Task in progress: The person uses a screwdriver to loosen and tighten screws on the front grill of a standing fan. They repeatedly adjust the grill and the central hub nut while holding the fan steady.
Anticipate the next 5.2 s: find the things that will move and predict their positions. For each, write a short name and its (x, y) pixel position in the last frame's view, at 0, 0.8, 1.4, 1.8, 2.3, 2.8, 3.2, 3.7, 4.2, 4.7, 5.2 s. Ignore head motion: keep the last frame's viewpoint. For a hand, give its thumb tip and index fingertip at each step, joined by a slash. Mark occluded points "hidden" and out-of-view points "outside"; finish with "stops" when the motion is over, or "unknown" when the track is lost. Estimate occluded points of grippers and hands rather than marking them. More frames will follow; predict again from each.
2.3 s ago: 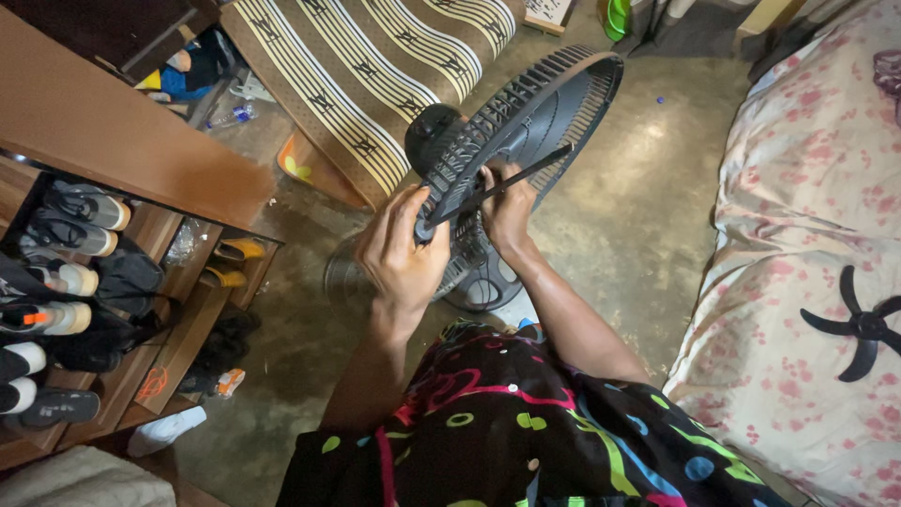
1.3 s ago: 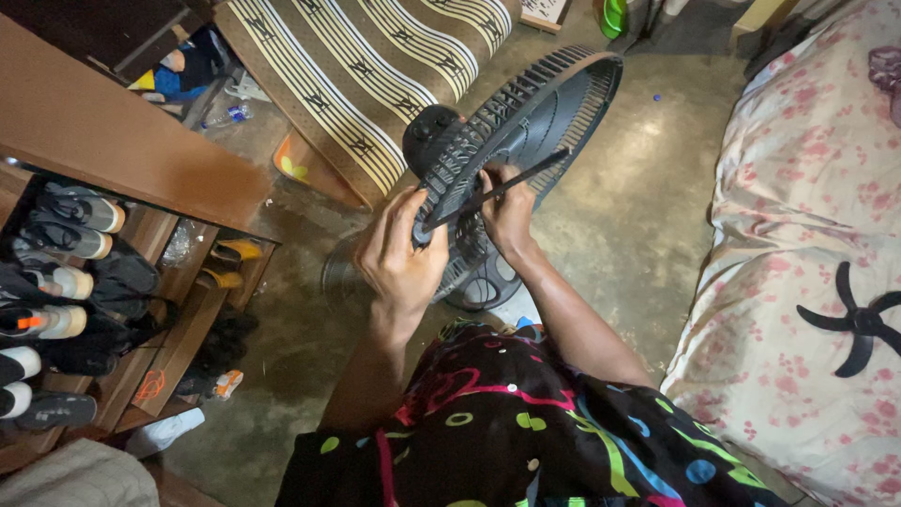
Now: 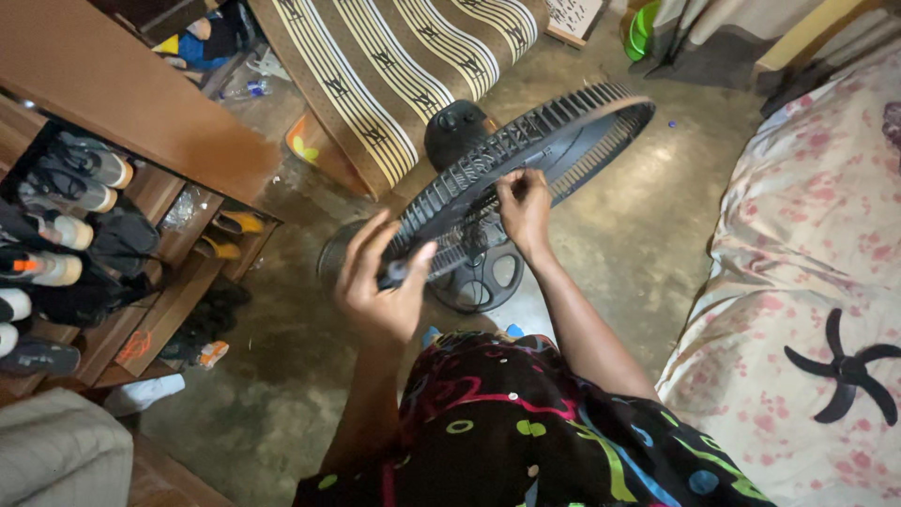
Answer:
black standing fan with rear grill: (510, 176) (527, 193) (548, 219) (558, 242) (526, 190) stops
long screwdriver with dark handle: (429, 251) (492, 322) (502, 275) (500, 289) (506, 275) (504, 260) (503, 245) stops
left hand: (427, 248)/(392, 224) (507, 344)/(501, 334) (480, 311)/(494, 300) (480, 311)/(497, 303) (491, 299)/(506, 290) (493, 285)/(507, 275) (501, 279)/(503, 262) (498, 273)/(503, 253) (504, 277)/(503, 258) stops
right hand: (501, 179)/(511, 180) (507, 185)/(507, 196) (533, 218)/(528, 214) (545, 235)/(538, 225) (541, 241)/(534, 234) (529, 223)/(524, 221) (517, 213)/(514, 213) stops

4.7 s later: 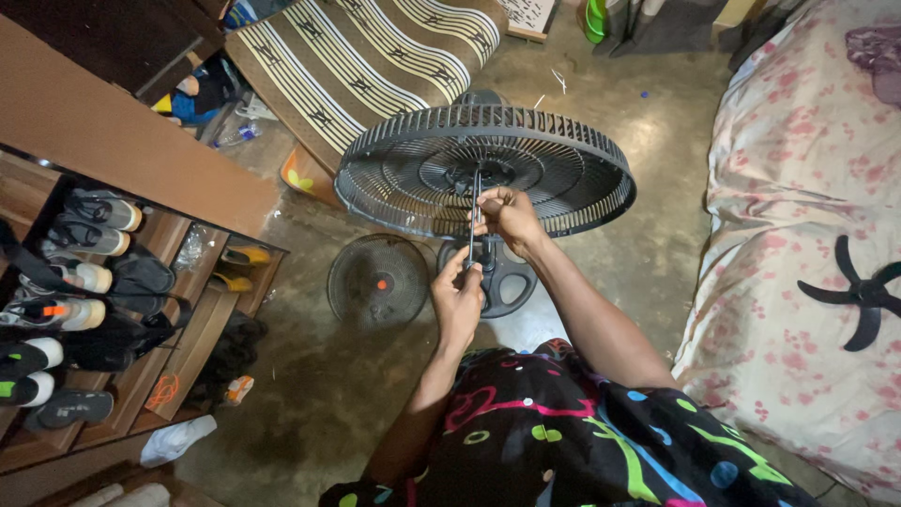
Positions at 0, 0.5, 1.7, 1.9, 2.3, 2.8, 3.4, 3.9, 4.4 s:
long screwdriver with dark handle: (473, 234) (473, 234) (472, 235) (470, 235) (471, 234) (471, 234) (460, 234) (452, 229) (456, 239)
left hand: (480, 266)/(476, 247) (480, 267)/(475, 248) (478, 268)/(474, 249) (478, 268)/(474, 248) (480, 267)/(474, 246) (475, 263)/(475, 240) (452, 261)/(458, 247) (453, 261)/(446, 239) (444, 257)/(461, 242)

